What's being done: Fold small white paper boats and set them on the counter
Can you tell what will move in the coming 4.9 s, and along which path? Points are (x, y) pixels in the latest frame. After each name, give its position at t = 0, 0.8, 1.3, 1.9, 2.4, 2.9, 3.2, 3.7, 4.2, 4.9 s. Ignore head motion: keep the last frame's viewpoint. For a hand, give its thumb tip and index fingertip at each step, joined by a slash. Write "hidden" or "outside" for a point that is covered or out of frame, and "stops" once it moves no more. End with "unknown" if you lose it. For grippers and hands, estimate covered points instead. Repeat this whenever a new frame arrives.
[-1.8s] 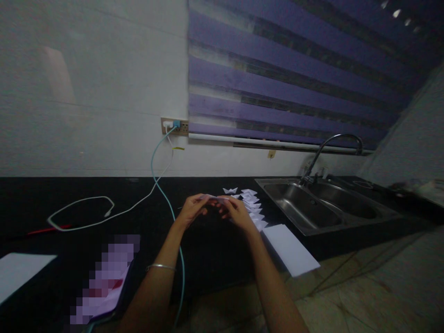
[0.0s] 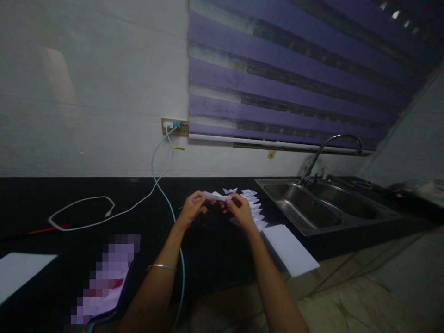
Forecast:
left hand: (209, 195)/(208, 198) (215, 201)/(208, 193) (217, 200)/(215, 197) (215, 199)/(213, 191) (215, 199)/(214, 202) (216, 201)/(214, 206) (217, 203)/(215, 203) (210, 197)/(212, 203) (215, 201)/(215, 206) (212, 198)/(208, 207)
right hand: (227, 200)/(225, 201) (225, 202)/(228, 195) (226, 198)/(225, 197) (226, 200)/(227, 197) (226, 199)/(225, 198) (224, 202)/(226, 209) (224, 202)/(225, 210) (226, 200)/(223, 208) (225, 199)/(224, 208) (227, 198)/(223, 196)

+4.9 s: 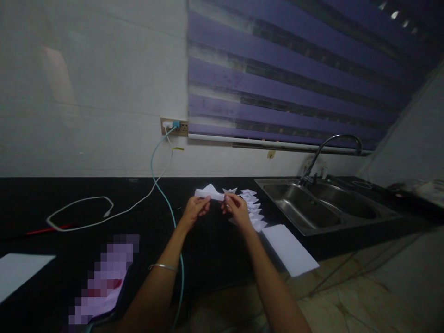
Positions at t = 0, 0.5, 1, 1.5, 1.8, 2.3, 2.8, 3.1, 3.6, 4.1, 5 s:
folded white paper: (210, 192) (210, 195) (214, 196) (216, 196) (217, 197) (221, 196) (220, 194) (218, 190) (218, 190) (216, 193) (216, 203)
left hand: (212, 198)/(208, 207) (211, 198)/(214, 200) (213, 198)/(211, 202) (215, 199)/(212, 203) (217, 201)/(217, 206) (221, 205)/(221, 212) (220, 204)/(221, 210) (218, 201)/(217, 207) (218, 203)/(220, 207) (217, 200)/(216, 204) (217, 200)/(219, 211)
right hand: (226, 198)/(222, 196) (220, 204)/(218, 203) (217, 209)/(216, 204) (217, 208)/(216, 210) (219, 207)/(218, 210) (219, 208)/(220, 212) (222, 200)/(217, 211) (217, 204)/(217, 208) (218, 204)/(215, 207) (221, 204)/(219, 209) (224, 198)/(222, 204)

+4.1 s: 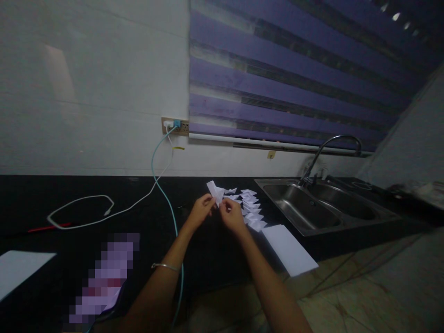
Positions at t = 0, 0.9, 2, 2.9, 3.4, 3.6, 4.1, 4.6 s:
folded white paper: (216, 192) (216, 202) (222, 213) (217, 208) (217, 213) stops
left hand: (217, 199)/(216, 203) (217, 199)/(219, 211) (221, 210)/(222, 212) (219, 202)/(218, 209) (217, 200)/(217, 214) (219, 203)/(220, 210) (221, 203)/(224, 206) (222, 205)/(224, 206)
right hand: (221, 204)/(219, 209) (224, 198)/(222, 204) (225, 204)/(223, 209) (223, 200)/(222, 199) (222, 201)/(220, 207) (222, 200)/(220, 203) (221, 200)/(218, 200) (220, 204)/(217, 201)

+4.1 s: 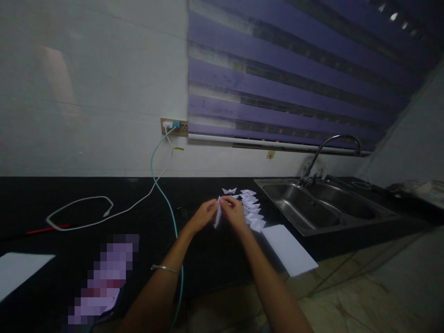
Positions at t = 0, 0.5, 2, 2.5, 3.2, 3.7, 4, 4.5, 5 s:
folded white paper: (218, 213) (217, 213) (216, 202) (214, 200) (215, 205) (215, 208) (216, 208) (216, 200) (217, 197)
left hand: (221, 203)/(223, 206) (221, 206)/(223, 206) (216, 202)/(214, 197) (216, 203)/(208, 191) (215, 200)/(215, 203) (213, 198)/(214, 207) (216, 200)/(217, 208) (215, 198)/(213, 214) (214, 197)/(214, 202)
right hand: (221, 201)/(218, 201) (219, 204)/(216, 201) (224, 204)/(217, 203) (216, 207)/(217, 208) (216, 210)/(218, 212) (217, 207)/(218, 217) (220, 202)/(222, 214) (219, 203)/(223, 210) (219, 203)/(220, 205)

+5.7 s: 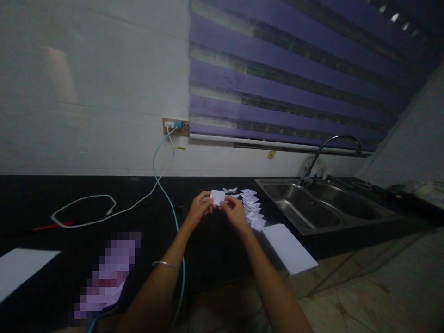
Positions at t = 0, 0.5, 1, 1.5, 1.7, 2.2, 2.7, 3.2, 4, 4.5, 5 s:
folded white paper: (217, 197) (218, 199) (218, 208) (217, 203) (219, 202) (218, 203) (217, 202) stops
left hand: (214, 199)/(214, 195) (217, 202)/(215, 203) (218, 204)/(218, 201) (219, 204)/(219, 195) (218, 204)/(219, 195) (219, 206)/(213, 201) (213, 204)/(213, 202) (216, 205)/(217, 200) (213, 201)/(216, 198) (212, 204)/(213, 205) (219, 200)/(217, 219)

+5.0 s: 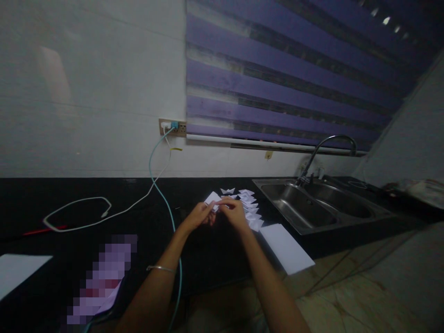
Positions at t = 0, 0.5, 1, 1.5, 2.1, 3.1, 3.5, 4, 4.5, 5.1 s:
left hand: (217, 201)/(215, 220) (220, 207)/(217, 222) (219, 207)/(216, 223) (216, 205)/(213, 219) (214, 201)/(214, 199) (215, 201)/(214, 203) (216, 202)/(211, 193) (214, 201)/(214, 208) (218, 204)/(218, 212) (215, 201)/(215, 213)

